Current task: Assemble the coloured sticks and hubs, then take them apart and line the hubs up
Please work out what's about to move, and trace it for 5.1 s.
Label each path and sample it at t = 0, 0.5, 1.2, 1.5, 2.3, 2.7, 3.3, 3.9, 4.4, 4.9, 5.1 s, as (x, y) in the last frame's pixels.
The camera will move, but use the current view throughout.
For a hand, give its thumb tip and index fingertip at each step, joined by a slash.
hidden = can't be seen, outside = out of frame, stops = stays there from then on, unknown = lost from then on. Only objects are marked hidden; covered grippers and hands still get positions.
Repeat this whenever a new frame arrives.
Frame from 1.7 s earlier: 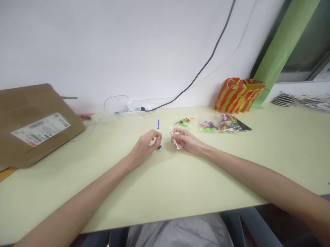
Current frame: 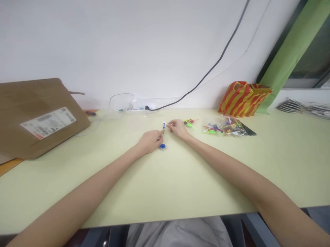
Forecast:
blue stick: (164, 126) (164, 126) (164, 126) (164, 126) (157, 124) (172, 120) stops
white stick: (168, 124) (170, 129) (165, 127) hidden hidden hidden hidden hidden hidden (180, 123) (180, 123)
white round hub: hidden hidden hidden hidden hidden hidden (158, 132) (169, 137) (171, 140) (171, 146) (171, 146)
left hand: (161, 137)/(165, 134) (161, 137)/(164, 137) (161, 136)/(163, 132) (159, 135)/(161, 133) (156, 134)/(158, 130) (156, 134)/(158, 130) (161, 127)/(158, 129) (171, 132)/(167, 141) (166, 144)/(168, 143) (165, 149)/(168, 145) (167, 147)/(170, 143)
right hand: (167, 125)/(168, 128) (169, 125)/(170, 129) (167, 127)/(166, 129) (167, 128)/(164, 129) (164, 129)/(162, 127) (171, 128)/(173, 128) (167, 128)/(162, 125) (169, 140)/(168, 137) (172, 142)/(171, 140) (175, 151)/(169, 141) (178, 151)/(171, 142)

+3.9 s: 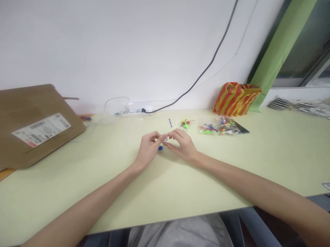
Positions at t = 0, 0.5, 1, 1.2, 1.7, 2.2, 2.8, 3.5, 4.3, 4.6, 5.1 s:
white round hub: (166, 139) (168, 141) (168, 147) stops
left hand: (168, 134)/(165, 143) (164, 146)/(166, 145) (163, 150)/(165, 147) (164, 149)/(167, 145) (163, 144)/(165, 146) (165, 146)/(164, 149) (165, 147)/(163, 149) (165, 146)/(165, 149) (174, 155)/(183, 143) (172, 152)/(181, 140) (168, 145)/(170, 135)
right hand: (166, 142)/(166, 139) (169, 143)/(169, 142) (172, 153)/(167, 143) (176, 152)/(169, 144) (178, 151)/(167, 143) (179, 149)/(168, 149) (180, 147)/(168, 149) (180, 147)/(167, 149) (188, 129)/(183, 123) (190, 128)/(184, 127) (182, 131)/(182, 133)

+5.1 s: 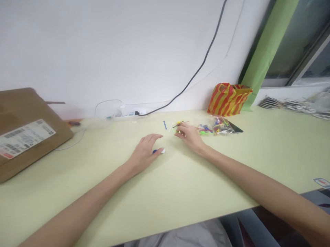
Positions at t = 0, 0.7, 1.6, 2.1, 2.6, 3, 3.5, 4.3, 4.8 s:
green stick: hidden (167, 146) (180, 145) (173, 133) (165, 126) stops
green round hub: (179, 132) (164, 146) (157, 143) (148, 139) stops
left hand: (163, 148)/(164, 138) (167, 151)/(166, 147) (157, 144)/(158, 143) (147, 142)/(150, 138) stops
right hand: (176, 134)/(177, 135) (164, 145)/(168, 144) (172, 135)/(174, 139) (173, 133)/(171, 131) (172, 132)/(165, 126) (163, 128)/(163, 130) (165, 133)/(165, 135) (168, 133)/(168, 131) (166, 132)/(164, 130)

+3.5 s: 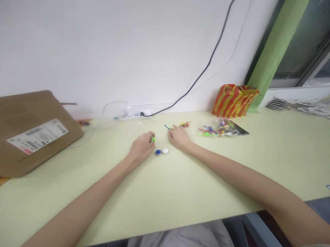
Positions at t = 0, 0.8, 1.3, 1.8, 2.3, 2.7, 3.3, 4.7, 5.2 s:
green round hub: (154, 139) (154, 139) (154, 139) (154, 139) (153, 141) (150, 154) stops
black stick: (180, 127) (180, 127) (180, 127) (180, 127) (180, 127) (180, 127) (180, 127) (175, 131) (170, 141)
left hand: (152, 142)/(154, 139) (153, 142)/(154, 139) (153, 143)/(155, 139) (153, 143)/(155, 140) (155, 143)/(153, 141) (153, 156)/(150, 156) (155, 154)/(154, 153) (145, 140)/(149, 136) (170, 146)/(170, 143)
right hand: (170, 134)/(169, 136) (172, 133)/(172, 132) (170, 133)/(168, 131) (168, 133)/(168, 135) (173, 135)/(167, 130) (178, 147)/(170, 140) (181, 143)/(173, 135) (179, 130)/(176, 132) (170, 143)/(170, 144)

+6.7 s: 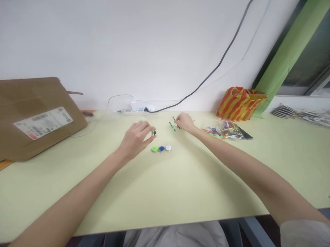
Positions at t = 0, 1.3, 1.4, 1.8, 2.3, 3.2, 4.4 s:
black round hub: (154, 132) (176, 141) (175, 144) (175, 145) (176, 149) stops
red stick: (192, 123) (192, 123) (192, 123) (192, 123) (192, 123) hidden (176, 147)
red round hub: (192, 124) (192, 124) (192, 124) (192, 124) (192, 124) hidden (171, 148)
left hand: (154, 134)/(155, 133) (166, 145)/(171, 139) (169, 148)/(173, 141) (170, 151)/(174, 142) (171, 150)/(173, 145) (174, 150)/(177, 143) (173, 151)/(172, 150)
right hand: (178, 123)/(177, 125) (178, 144)/(172, 142) (177, 146)/(171, 144) (182, 146)/(173, 144) (193, 141)/(182, 137) (191, 124)/(190, 126) (180, 148)/(180, 151)

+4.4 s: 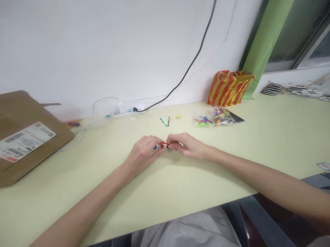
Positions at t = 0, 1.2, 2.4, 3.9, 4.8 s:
red stick: (166, 144) (167, 120) stops
red round hub: (162, 145) (159, 143) (177, 144) (174, 143) (174, 143)
yellow stick: (178, 117) (178, 117) (178, 117) (178, 117) (166, 147)
yellow round hub: (178, 117) (178, 117) (178, 117) (179, 118) (165, 149)
left hand: (164, 148)/(163, 147) (161, 145)/(160, 144) (166, 153)/(171, 149) (162, 146)/(167, 140) (163, 153)/(165, 153)
right hand: (171, 145)/(171, 148) (168, 115)/(168, 118) (180, 142)/(178, 146) (180, 119)/(179, 120) (166, 151)/(171, 152)

